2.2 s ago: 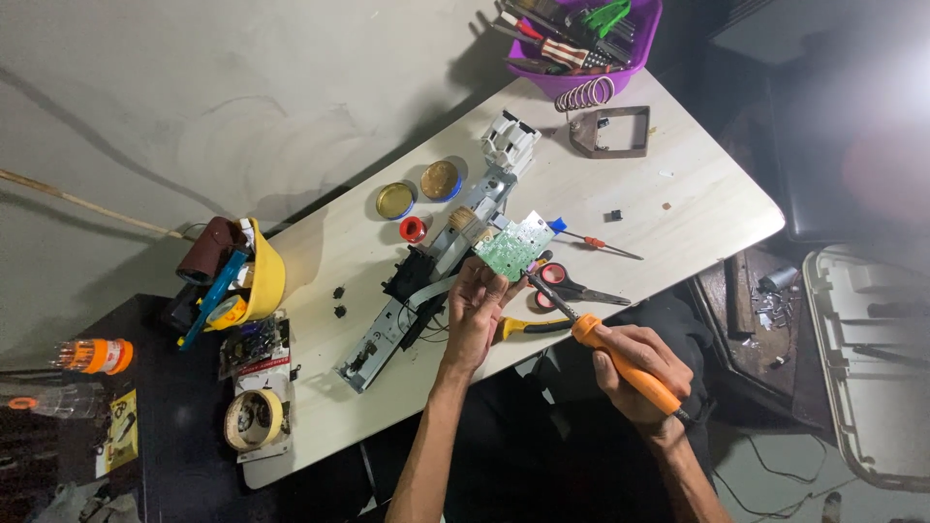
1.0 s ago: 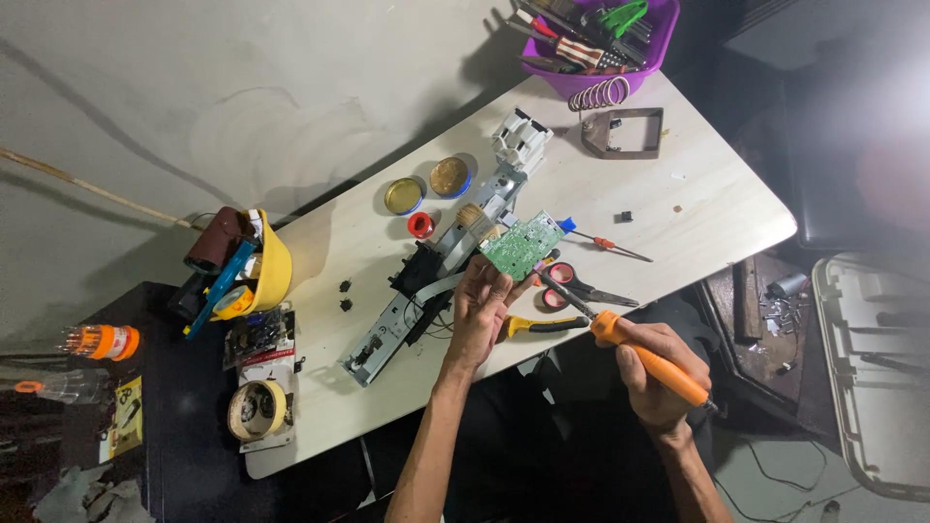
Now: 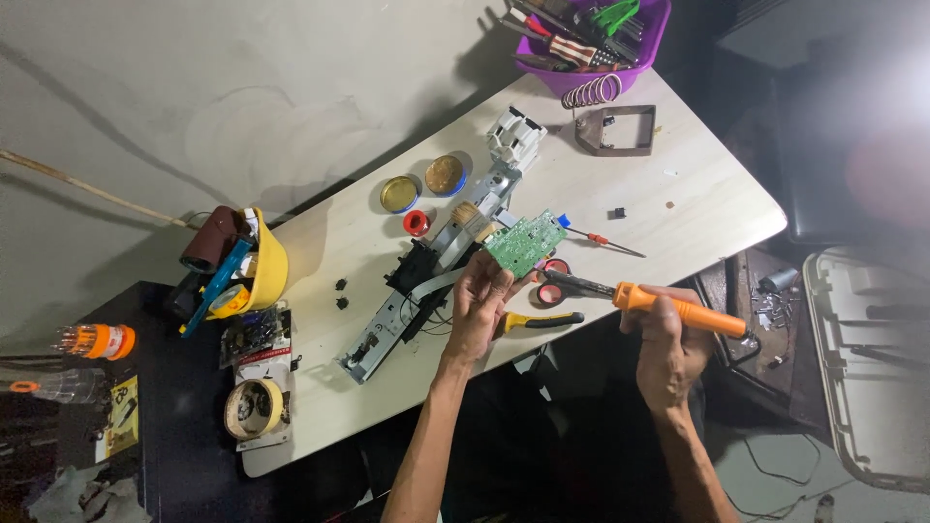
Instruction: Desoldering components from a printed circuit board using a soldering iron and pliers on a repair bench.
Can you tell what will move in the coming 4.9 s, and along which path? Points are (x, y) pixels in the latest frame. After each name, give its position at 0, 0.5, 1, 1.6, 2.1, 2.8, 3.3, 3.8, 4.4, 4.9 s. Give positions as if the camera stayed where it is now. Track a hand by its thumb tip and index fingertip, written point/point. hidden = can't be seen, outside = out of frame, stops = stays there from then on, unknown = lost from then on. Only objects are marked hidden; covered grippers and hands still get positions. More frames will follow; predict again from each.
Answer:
orange soldering iron: (644, 301) (633, 267) (632, 266) (632, 265) (631, 264) (631, 264) (631, 263) (630, 263) (645, 311) (597, 359)
left hand: (513, 270)/(512, 246) (506, 276)/(504, 257) (511, 272)/(508, 247) (512, 273)/(510, 246) (507, 271)/(506, 248) (507, 276)/(505, 255) (511, 272)/(508, 244) (510, 275)/(509, 252) (507, 276)/(503, 261) (518, 277)/(511, 271)
right hand: (665, 297)/(644, 286) (652, 254)/(633, 258) (651, 252)/(634, 252) (650, 252)/(636, 257) (649, 250)/(633, 256) (650, 249)/(632, 254) (649, 247)/(633, 255) (648, 248)/(628, 254) (648, 310)/(647, 295) (590, 359)/(593, 349)

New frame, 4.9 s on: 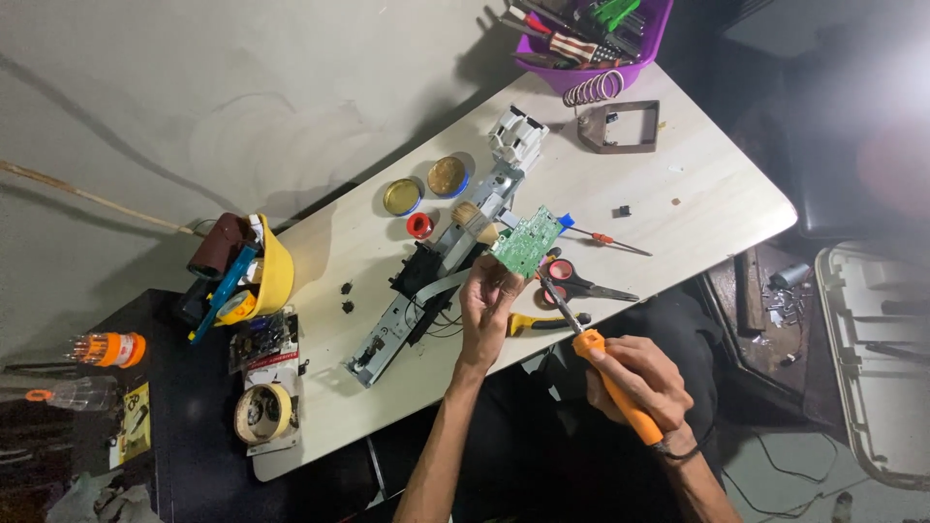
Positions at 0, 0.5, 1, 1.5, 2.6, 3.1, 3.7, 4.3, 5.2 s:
left hand: (520, 278)/(512, 272) (519, 280)/(512, 262) (517, 280)/(515, 262) (517, 280)/(514, 267) (514, 278)/(509, 257) (518, 274)/(513, 251) (516, 278)/(511, 262) stops
right hand: (593, 360)/(595, 351) (585, 357)/(585, 348) (582, 357)/(582, 350) (582, 353)/(581, 347) (592, 368)/(581, 359) stops

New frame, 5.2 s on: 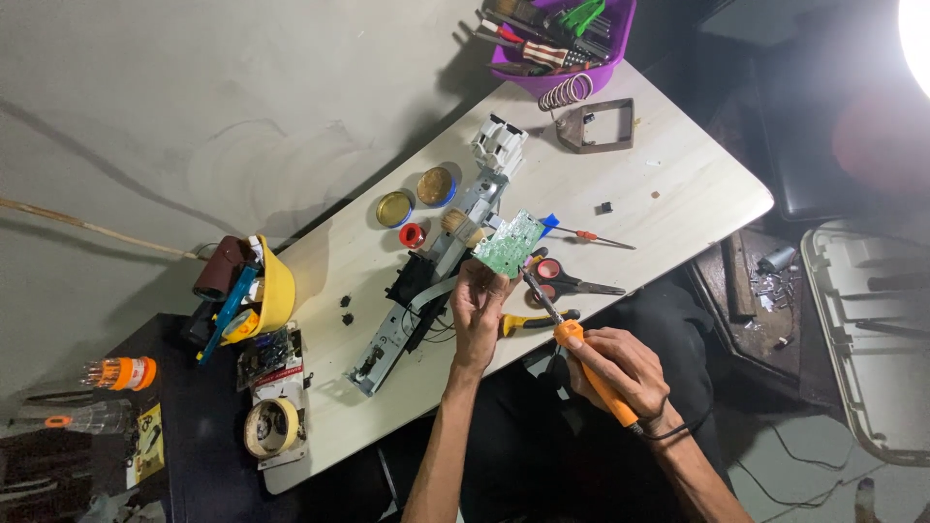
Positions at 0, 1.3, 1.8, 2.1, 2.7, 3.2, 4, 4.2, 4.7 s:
orange soldering iron: (580, 349) (577, 350) (577, 351) (577, 350) (605, 340) (618, 247) (612, 239) stops
left hand: (506, 274)/(503, 263) (506, 277)/(500, 262) (505, 277)/(499, 261) (505, 274)/(499, 258) (500, 277)/(494, 260) (494, 272)/(485, 248) (492, 279)/(490, 262) stops
right hand: (576, 362)/(565, 351) (574, 367)/(566, 352) (597, 386)/(563, 355) (593, 395)/(562, 352) (593, 347)/(596, 326) (639, 226)/(611, 242) (630, 217)/(606, 233) stops

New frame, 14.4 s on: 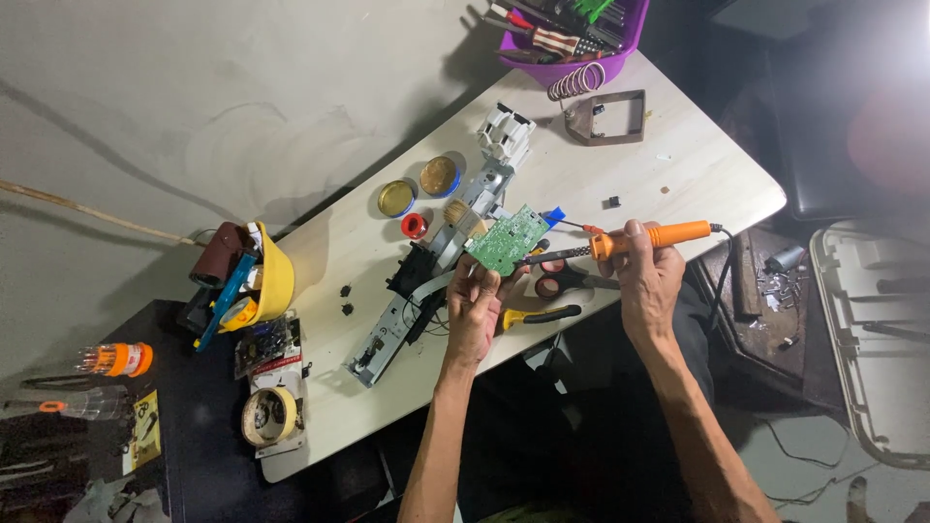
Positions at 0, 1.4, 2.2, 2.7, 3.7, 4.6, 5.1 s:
orange soldering iron: (616, 244) (615, 244) (614, 244) (615, 244) (620, 267) stops
right hand: (633, 225)/(609, 237) (629, 224)/(606, 240) (631, 224)/(607, 237) (631, 224)/(607, 237) (630, 254)/(614, 254) stops

